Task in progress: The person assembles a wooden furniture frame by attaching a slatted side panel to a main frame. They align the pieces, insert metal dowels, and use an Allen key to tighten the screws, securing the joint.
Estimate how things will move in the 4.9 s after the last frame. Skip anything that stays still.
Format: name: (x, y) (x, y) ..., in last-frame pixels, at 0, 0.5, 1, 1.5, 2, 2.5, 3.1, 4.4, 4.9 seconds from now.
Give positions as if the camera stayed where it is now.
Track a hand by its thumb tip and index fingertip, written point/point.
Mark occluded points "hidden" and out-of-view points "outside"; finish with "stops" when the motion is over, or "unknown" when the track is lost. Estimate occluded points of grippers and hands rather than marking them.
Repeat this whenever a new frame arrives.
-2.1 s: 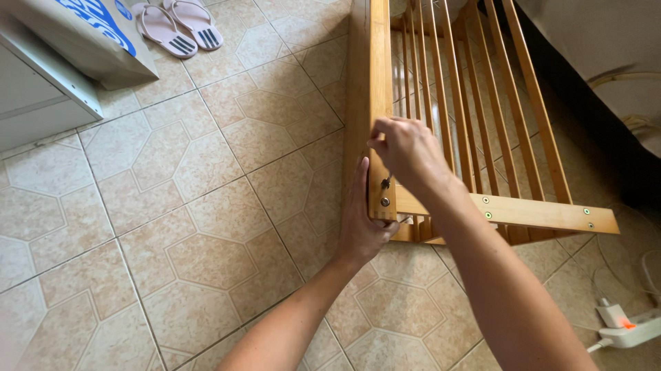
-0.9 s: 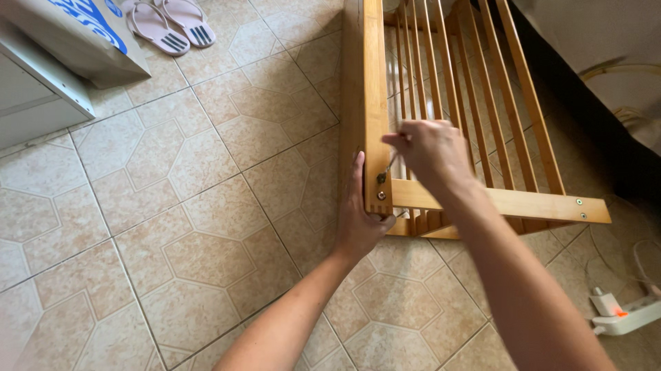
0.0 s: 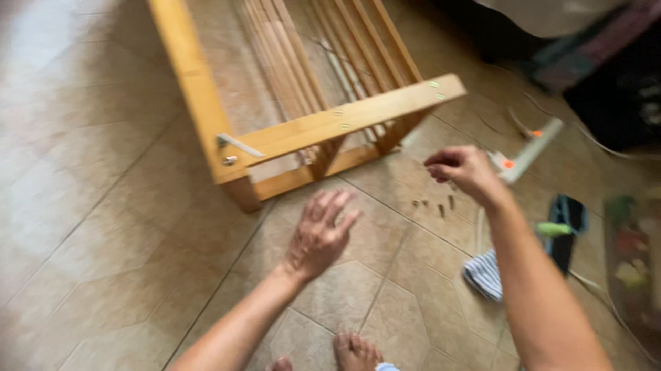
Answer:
silver Allen key: (240, 145) (240, 145) (240, 145) (240, 145) (240, 145) (240, 145) (240, 145) (240, 162) (220, 173)
slatted wooden rack: (305, 88) (305, 88) (305, 88) (305, 88) (305, 88) (305, 88) (305, 88) (287, 83) (293, 81)
dark hex socket screw: (221, 142) (221, 142) (221, 142) (221, 142) (221, 142) (221, 142) (221, 142) hidden (219, 158)
small metal barrel nut: (415, 204) (403, 202) (391, 200) (329, 208) (305, 205) hidden hidden hidden hidden
left hand: (347, 224)/(360, 211) (364, 176)/(386, 146) (364, 208)/(373, 181) (322, 217)/(319, 201) (302, 215)/(297, 197) (285, 222)/(290, 203) (203, 177)/(177, 146) (249, 155)/(183, 121) (195, 188)/(182, 155)
right hand: (430, 168)/(427, 163) (417, 207)/(413, 201) (396, 197)/(392, 191) (338, 204)/(333, 194) (322, 203)/(315, 193) (312, 203)/(306, 198) (266, 162)/(256, 160) (239, 165)/(226, 163) (249, 163)/(235, 166)

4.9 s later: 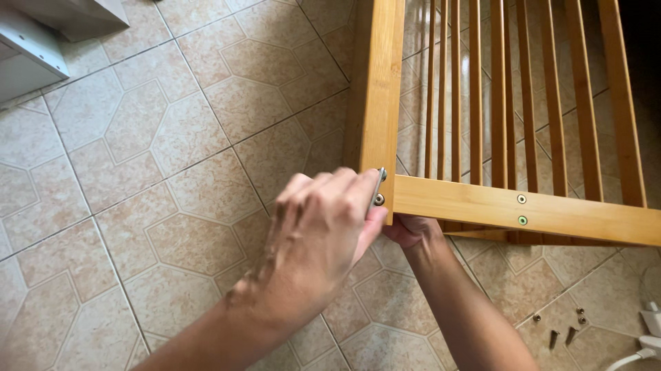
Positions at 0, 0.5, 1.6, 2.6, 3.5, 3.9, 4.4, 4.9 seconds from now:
silver Allen key: (376, 190) (387, 146) (383, 199) hidden (393, 174) (383, 198) (384, 163) (379, 167)
slatted wooden rack: (496, 126) (497, 116) (489, 113) (498, 113) (500, 111) (497, 112) (497, 112) (503, 112)
dark hex socket screw: (382, 175) (388, 177) hidden hidden (386, 185) stops
left hand: (363, 206)/(367, 168) (374, 123)/(355, 128) (387, 224)/(369, 176) (449, 247)/(420, 228) (416, 143)/(387, 145) (395, 250)/(379, 239) (373, 142)/(355, 133) (421, 259)/(395, 232)
right hand: (399, 186)/(380, 180) (396, 183)/(379, 176) (397, 199)/(385, 190) (402, 180)/(389, 172) (395, 182)/(373, 179) (403, 185)/(385, 182) (395, 188)/(376, 186) (426, 173)/(393, 168)

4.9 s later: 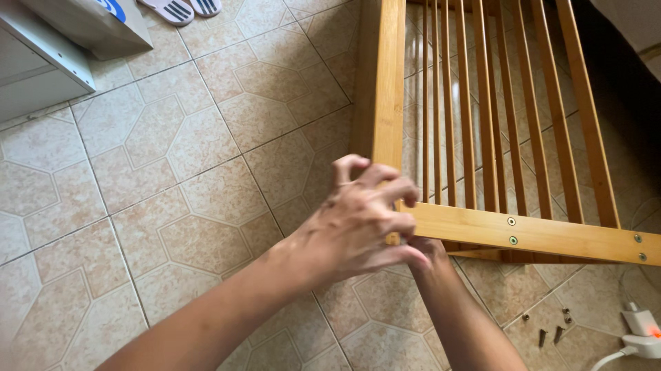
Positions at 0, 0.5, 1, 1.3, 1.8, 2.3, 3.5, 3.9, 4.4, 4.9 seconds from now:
silver Allen key: (376, 180) (371, 184) (376, 199) (380, 209) (368, 198) hidden hidden (375, 196) stops
left hand: (414, 264)/(390, 239) (356, 174)/(341, 164) (420, 208)/(427, 203) (383, 254)/(373, 246) (351, 210)/(349, 185) (421, 199)/(407, 181) (426, 233)/(422, 230) (367, 202)/(359, 174) (422, 193)/(418, 184) (370, 229)/(352, 217)
right hand: (420, 186)/(390, 181) (390, 204)/(376, 201) (389, 188)/(376, 181) (395, 206)/(381, 202) (393, 202)/(382, 199) (392, 186)/(382, 188) (371, 208)/(385, 190) (398, 205)/(386, 202) (398, 188)/(376, 188) (396, 201)/(383, 198)

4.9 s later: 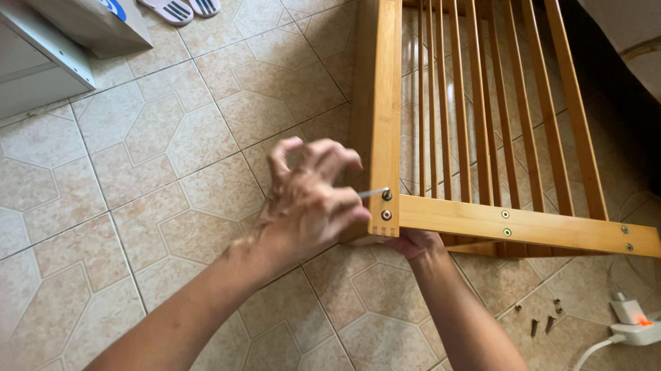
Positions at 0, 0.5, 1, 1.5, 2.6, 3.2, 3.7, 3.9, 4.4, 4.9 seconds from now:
silver Allen key: (372, 193) (389, 211) (405, 229) (394, 213) (379, 208) (381, 208) (385, 187) (390, 184) (393, 176) (374, 171)
dark hex socket screw: (386, 195) (386, 196) (385, 196) (384, 197) (385, 195) (388, 197) (388, 189) (389, 188) (393, 180) (390, 181)
left hand: (370, 224)/(352, 212) (399, 176)/(382, 168) (420, 254)/(402, 231) (409, 231)/(365, 148) (375, 227)/(366, 147) (376, 229)/(373, 151) (346, 201)/(379, 185) (353, 185)/(380, 177) (372, 168)/(395, 171) (359, 175)/(366, 164)
right hand: (395, 199)/(382, 196) (396, 188)/(370, 184) (406, 190)/(388, 182) (398, 207)/(383, 198) (392, 208)/(382, 191) (393, 212)/(385, 203) (398, 202)/(380, 190) (401, 198)/(380, 187) (397, 193)/(382, 183) (397, 193)/(383, 183)

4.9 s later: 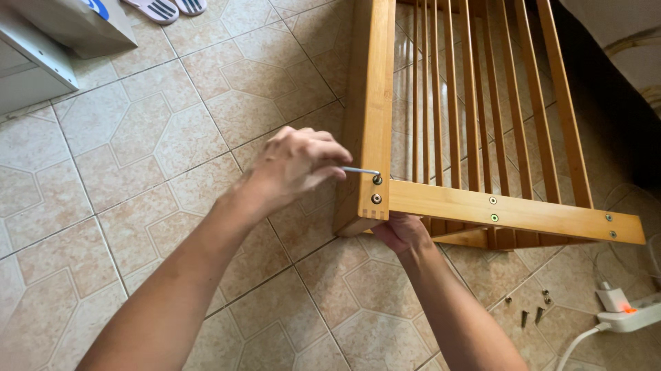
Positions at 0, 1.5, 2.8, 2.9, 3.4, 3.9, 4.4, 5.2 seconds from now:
silver Allen key: (360, 171) (377, 165) (499, 235) (505, 233) (466, 204) (409, 204) (403, 210) (404, 212)
slatted wooden rack: (477, 121) (474, 127) (483, 157) (483, 157) (483, 157) (483, 157) (483, 157) (478, 153)
dark hex socket screw: (377, 180) (395, 192) stops
small metal barrel nut: (508, 300) (508, 300) (508, 300) (508, 300) (474, 273) (432, 240) hidden hidden
left hand: (345, 175)/(352, 164) (368, 166)/(375, 159) (497, 237)/(495, 228) (500, 236)/(499, 227) (463, 211)/(459, 202) (404, 209)/(402, 201) (400, 213)/(398, 205) (398, 215)/(396, 207)
right hand: (384, 192)/(371, 182) (389, 196)/(382, 180) (525, 311)/(530, 306) (527, 307)/(531, 302) (505, 295)/(507, 292) (438, 242)/(433, 231) (402, 217)/(395, 203) (401, 217)/(385, 206)

